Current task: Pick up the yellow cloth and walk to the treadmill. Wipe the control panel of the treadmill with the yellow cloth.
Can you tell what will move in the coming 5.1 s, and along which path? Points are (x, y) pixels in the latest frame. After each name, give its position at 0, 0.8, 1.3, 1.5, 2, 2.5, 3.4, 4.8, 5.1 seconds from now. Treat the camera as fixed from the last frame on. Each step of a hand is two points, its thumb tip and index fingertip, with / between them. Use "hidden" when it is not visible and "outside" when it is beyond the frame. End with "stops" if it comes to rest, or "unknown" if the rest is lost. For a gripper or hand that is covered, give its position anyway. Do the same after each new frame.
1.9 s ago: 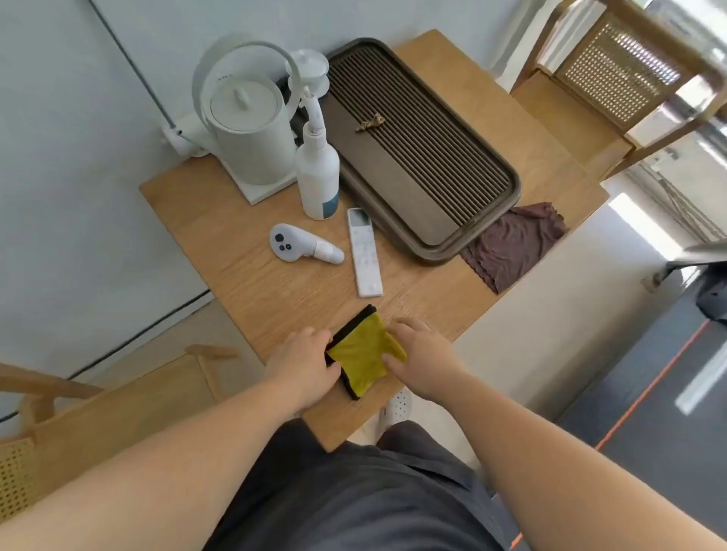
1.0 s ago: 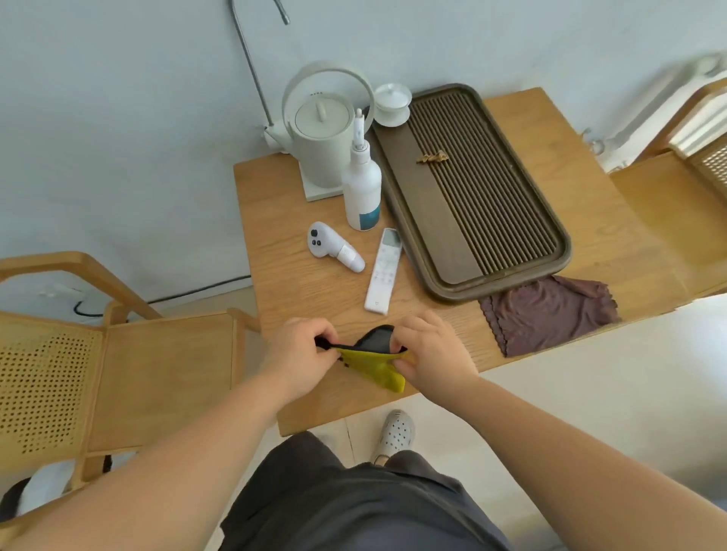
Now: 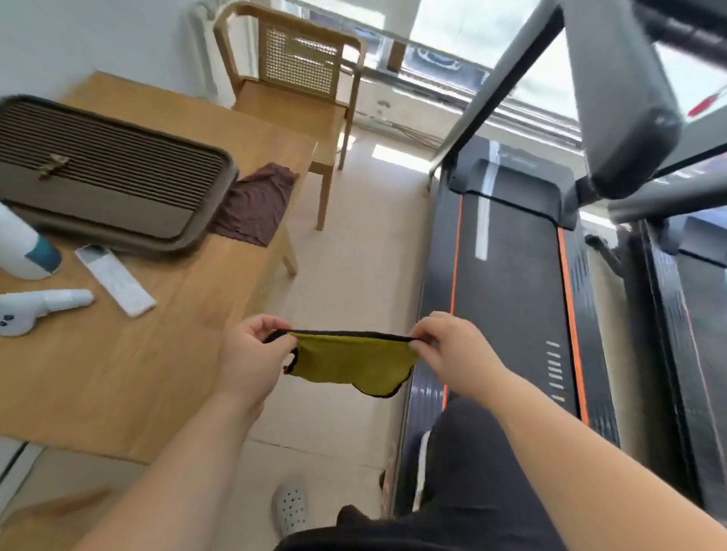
yellow cloth with black trim: (352, 360) outside outside outside outside outside outside outside outside
left hand: (292, 341)/(292, 329) (709, 290)/(719, 285) outside outside outside outside outside outside outside
right hand: (413, 342)/(409, 344) outside outside outside outside outside outside outside outside

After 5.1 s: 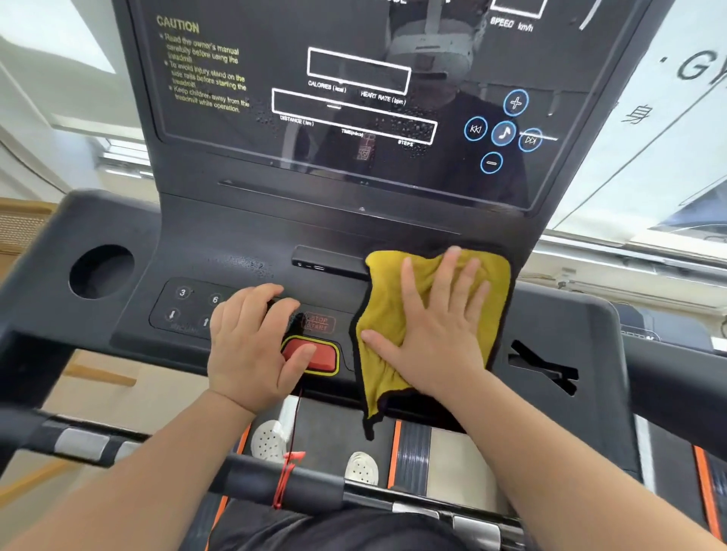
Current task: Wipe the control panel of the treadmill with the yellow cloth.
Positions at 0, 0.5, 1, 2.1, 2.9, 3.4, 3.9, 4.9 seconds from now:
yellow cloth with black trim: (432, 324) (461, 349) (433, 364) (413, 344) (390, 322) (395, 334) (407, 360) (223, 311)
left hand: (312, 327)/(289, 307) (310, 327)/(290, 307) (311, 327)/(288, 308) (311, 325)/(289, 308) (312, 335)/(297, 313) (187, 297)/(185, 271) (157, 320)/(158, 276) (103, 283)/(111, 254)
right hand: (363, 328)/(409, 257) (412, 367)/(442, 285) (394, 407)/(377, 351) (348, 344)/(386, 279) (323, 320)/(371, 254) (330, 311)/(402, 262) (348, 328)/(426, 298) (158, 286)/(237, 241)

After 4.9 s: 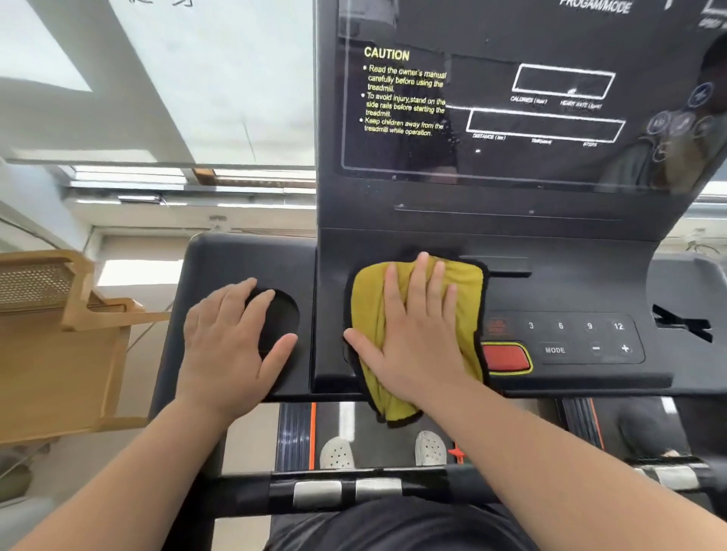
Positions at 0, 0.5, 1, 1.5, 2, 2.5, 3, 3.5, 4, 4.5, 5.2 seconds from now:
yellow cloth with black trim: (416, 335) (404, 347) (387, 327) (417, 335) (419, 354) (368, 346) (394, 329) (440, 340) (387, 347) (362, 321) (362, 318)
left hand: (284, 333)/(263, 300) (280, 328)/(262, 302) (273, 327)/(259, 306) (275, 326)/(261, 307) (270, 325)/(261, 307) (263, 325)/(261, 308) (265, 324)/(261, 310) (266, 325)/(261, 305) (266, 323)/(257, 302) (264, 321)/(259, 294) (245, 307)/(249, 284)
right hand: (349, 324)/(396, 263) (388, 369)/(407, 301) (322, 322)/(359, 249) (361, 344)/(392, 267) (376, 402)/(358, 343) (301, 385)/(299, 319) (324, 334)/(358, 262) (389, 373)/(396, 309) (336, 396)/(325, 321) (306, 340)/(307, 262) (303, 339)/(314, 250)

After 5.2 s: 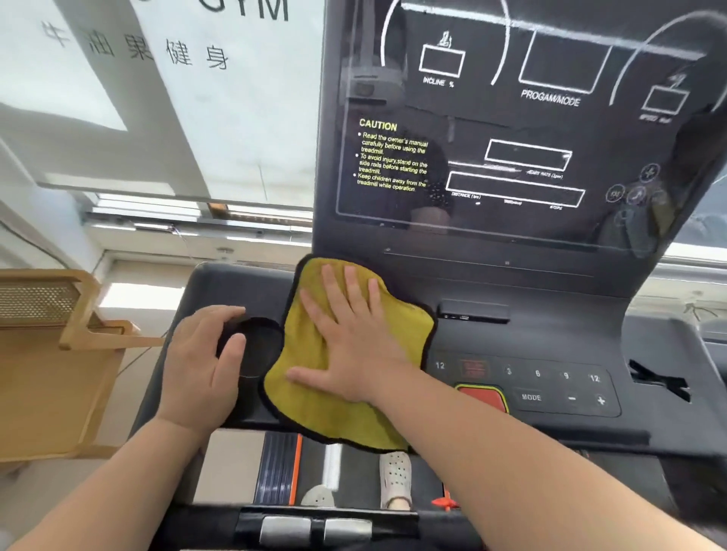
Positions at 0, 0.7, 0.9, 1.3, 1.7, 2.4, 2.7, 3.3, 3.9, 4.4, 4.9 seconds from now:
yellow cloth with black trim: (346, 352) (433, 214) (461, 84) (421, 192) (488, 55) (504, 135) (406, 57) (490, 48) (454, 201) (437, 78) (491, 241)
left hand: (236, 333)/(243, 311) (311, 176)/(319, 152) (303, 167)/(320, 144) (274, 156)/(307, 146) (277, 153)/(307, 145) (274, 141)/(308, 141) (273, 144)/(322, 152) (279, 151)/(329, 156) (271, 153)/(326, 160) (284, 154)/(326, 156) (302, 177)/(322, 162)
right hand: (288, 368)/(307, 285) (386, 177)/(461, 128) (378, 84)/outside (386, 241)/(352, 186) (404, 102)/outside (426, 135)/(470, 38) (335, 53)/outside (409, 38)/outside (410, 228)/(389, 168) (362, 87)/outside (438, 258)/(434, 204)

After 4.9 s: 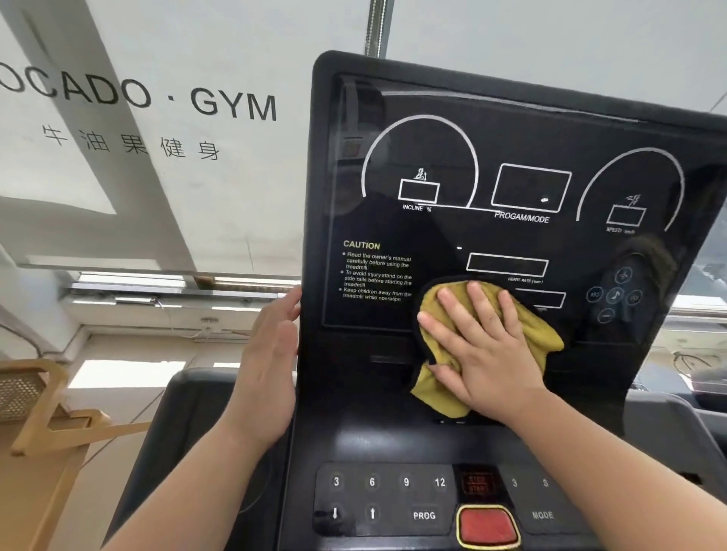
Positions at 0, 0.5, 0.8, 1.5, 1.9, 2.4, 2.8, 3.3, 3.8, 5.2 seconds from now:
yellow cloth with black trim: (480, 344) (415, 363) (467, 392) (447, 405) (419, 396) (534, 303) (515, 215) (553, 248) (459, 307) (437, 239)
left hand: (285, 312)/(307, 280) (309, 336)/(305, 299) (316, 373)/(302, 325) (329, 379)/(305, 326) (364, 392)/(319, 331) (384, 348)/(341, 298) (396, 324)/(333, 270) (382, 334)/(320, 276) (378, 342)/(316, 285) (385, 335)/(322, 276)
right hand: (428, 359)/(420, 307) (374, 372)/(353, 327) (432, 397)/(418, 350) (421, 406)/(449, 356) (377, 410)/(400, 348) (460, 304)/(497, 230) (429, 238)/(453, 144) (471, 260)/(502, 174) (410, 327)/(394, 269) (372, 241)/(381, 165)

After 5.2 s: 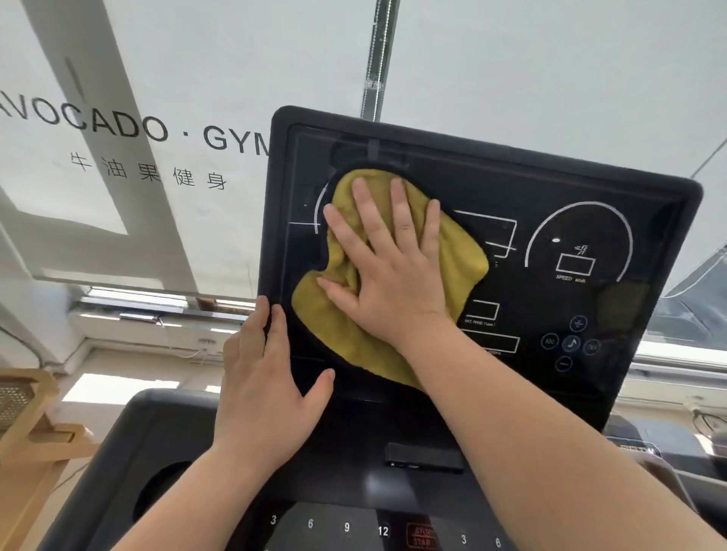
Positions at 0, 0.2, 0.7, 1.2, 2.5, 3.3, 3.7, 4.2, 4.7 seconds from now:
yellow cloth with black trim: (386, 276) (414, 337) (564, 258) (544, 390) (615, 274) (583, 250) (642, 274) (548, 247) (601, 219)
left hand: (330, 368)/(276, 305) (338, 368)/(275, 306) (394, 388)/(340, 312) (481, 416)/(444, 338) (474, 410)/(440, 341) (477, 415)/(440, 343) (480, 416)/(439, 344) (489, 417)/(443, 346) (491, 417)/(447, 344)
right hand: (324, 275)/(335, 205) (359, 355)/(351, 292) (489, 241)/(543, 166) (495, 414)/(482, 361) (552, 278)/(585, 199) (515, 234)/(568, 152) (573, 267)/(615, 190) (475, 273)/(525, 158) (542, 174)/(587, 120)

